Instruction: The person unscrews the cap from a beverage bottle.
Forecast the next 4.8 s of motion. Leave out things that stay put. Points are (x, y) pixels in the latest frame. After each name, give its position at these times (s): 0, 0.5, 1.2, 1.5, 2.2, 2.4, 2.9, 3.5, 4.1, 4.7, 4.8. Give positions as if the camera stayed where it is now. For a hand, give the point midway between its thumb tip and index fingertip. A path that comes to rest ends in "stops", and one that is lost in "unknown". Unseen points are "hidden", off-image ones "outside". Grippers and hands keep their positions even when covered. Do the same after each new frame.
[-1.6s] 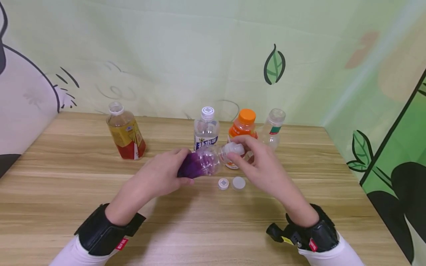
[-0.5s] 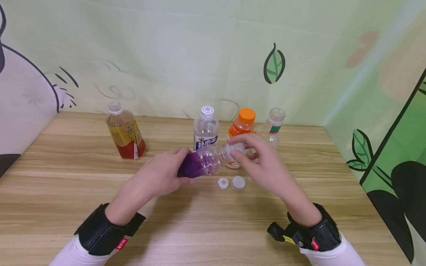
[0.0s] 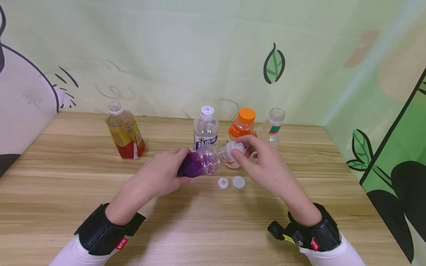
purple-labeled plastic bottle: (193, 163) (193, 163) (193, 163) (192, 163) (188, 158) (186, 155) (180, 148) (176, 139) (171, 135) stops
translucent bottle cap: (235, 150) (235, 149) (235, 150) (235, 150) (238, 146) (238, 146) (236, 157) (240, 170) (248, 177) stops
right hand: (230, 147) (229, 148) (227, 147) (227, 147) (231, 145) (231, 145) (229, 156) (234, 168) (242, 172) stops

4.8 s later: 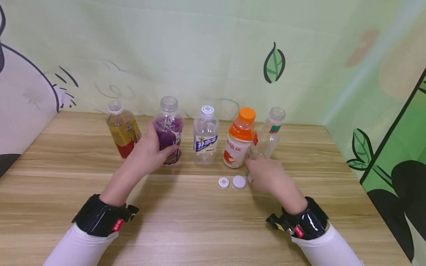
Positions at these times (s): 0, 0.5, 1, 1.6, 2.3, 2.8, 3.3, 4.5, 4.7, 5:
orange and white bottle: (240, 140) (240, 140) (240, 140) (240, 140) (239, 145) (240, 148) (236, 152) (205, 171) stops
orange bottle cap: (247, 115) (247, 115) (247, 115) (247, 115) (248, 122) (250, 131) (252, 133) (224, 157) stops
left hand: (168, 134) (166, 133) (165, 130) (165, 125) (166, 123) (182, 130) (205, 155) (203, 168) (201, 170) (200, 170)
right hand: (245, 170) (246, 172) (240, 157) (240, 125) (240, 129) (243, 132) (243, 132) (216, 155) stops

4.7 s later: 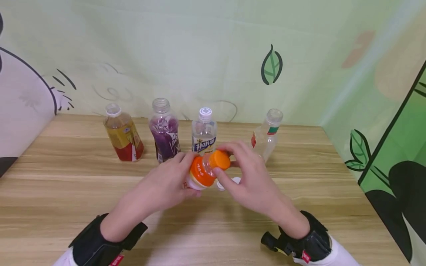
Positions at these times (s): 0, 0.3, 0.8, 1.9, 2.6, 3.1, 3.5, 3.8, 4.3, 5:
orange bottle cap: (220, 160) (219, 159) (221, 159) (225, 155) (229, 154) (229, 154) stops
right hand: (212, 158) (212, 156) (213, 158) (217, 155) (219, 151) (219, 152) (218, 153) (216, 153) (215, 154) (218, 152)

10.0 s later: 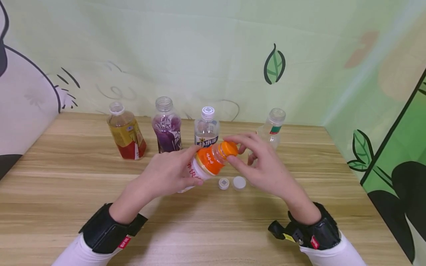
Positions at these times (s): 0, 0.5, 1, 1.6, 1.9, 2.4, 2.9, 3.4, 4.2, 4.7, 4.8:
orange bottle cap: (230, 149) (231, 148) (231, 148) (231, 148) (231, 147) (232, 147) (241, 143) (251, 160) (266, 174) (267, 179) (267, 180)
right hand: (223, 149) (225, 147) (224, 149) (226, 148) (225, 148) (224, 147) (234, 144) (241, 159) (261, 171) stops

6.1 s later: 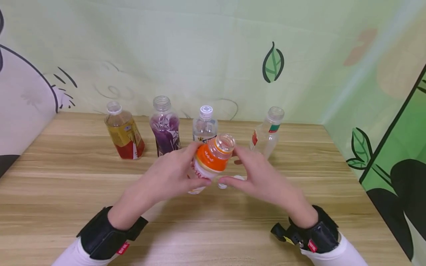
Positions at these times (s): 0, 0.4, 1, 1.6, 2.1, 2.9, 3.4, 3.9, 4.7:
orange and white bottle: (207, 165) (212, 165) (216, 161) (238, 142) stops
left hand: (207, 163) (210, 164) (210, 159) (201, 150) (199, 148) (199, 148) (199, 149) (199, 146) (201, 133)
right hand: (216, 163) (214, 161) (218, 157) (236, 139) (234, 138) (236, 136) (241, 137) (243, 142) (237, 148)

